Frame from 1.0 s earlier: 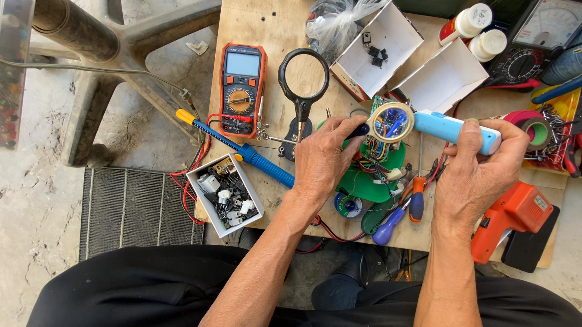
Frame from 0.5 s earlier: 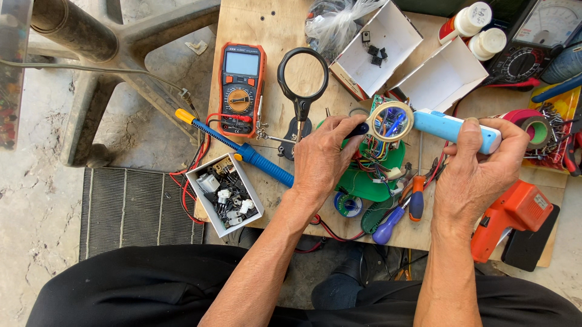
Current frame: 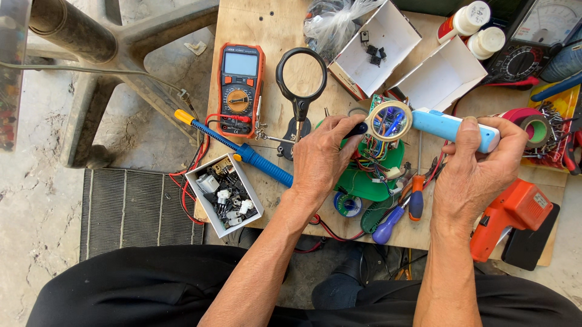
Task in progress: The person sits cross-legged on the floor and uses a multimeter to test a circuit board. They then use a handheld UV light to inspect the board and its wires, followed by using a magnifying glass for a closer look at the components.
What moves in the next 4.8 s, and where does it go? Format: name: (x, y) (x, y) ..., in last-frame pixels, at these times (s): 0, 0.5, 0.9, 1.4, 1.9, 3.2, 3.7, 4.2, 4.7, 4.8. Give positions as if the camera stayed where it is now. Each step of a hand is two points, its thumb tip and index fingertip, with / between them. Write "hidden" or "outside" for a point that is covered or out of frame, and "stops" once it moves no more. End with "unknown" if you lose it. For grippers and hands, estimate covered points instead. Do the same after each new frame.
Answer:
light blue handheld UV light: (455, 130) (454, 130) (454, 131) (454, 132) (453, 132) outside outside outside outside outside
small cream-rimmed magnifying glass with dark blue handle: (380, 124) (380, 123) (380, 123) (380, 123) (380, 124) (364, 240) (355, 244) (327, 236) (312, 230) (310, 227)
left hand: (361, 136)/(361, 116) (361, 137)/(361, 116) (361, 137)/(361, 115) (361, 138)/(362, 116) (361, 138)/(361, 116) (364, 275)/(360, 255) (356, 281)/(350, 261) (331, 269)/(325, 251) (321, 258)/(313, 242) (319, 255)/(312, 241)
right hand: (474, 123)/(481, 126) (475, 123)/(481, 125) (474, 124)/(480, 127) (474, 124)/(480, 128) (473, 124)/(478, 127) outside outside outside outside outside

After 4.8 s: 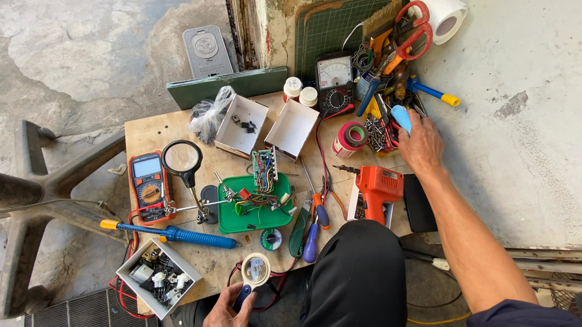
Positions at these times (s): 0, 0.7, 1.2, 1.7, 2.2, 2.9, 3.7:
small cream-rimmed magnifying glass with dark blue handle: (252, 277) (233, 275) (292, 260) (304, 135) (297, 143) stops
left hand: (255, 293)/(246, 284) (233, 293)/(227, 295) (291, 284)/(280, 272) (309, 147)/(295, 153) (297, 129)/(291, 138) (256, 242)/(271, 261) (230, 257)/(226, 244)
right hand: (402, 131)/(411, 110) (408, 134)/(419, 154) (417, 177)/(423, 156) (378, 157)/(382, 140) (365, 160)/(368, 143) (383, 165)/(379, 173) (267, 177)/(276, 174)

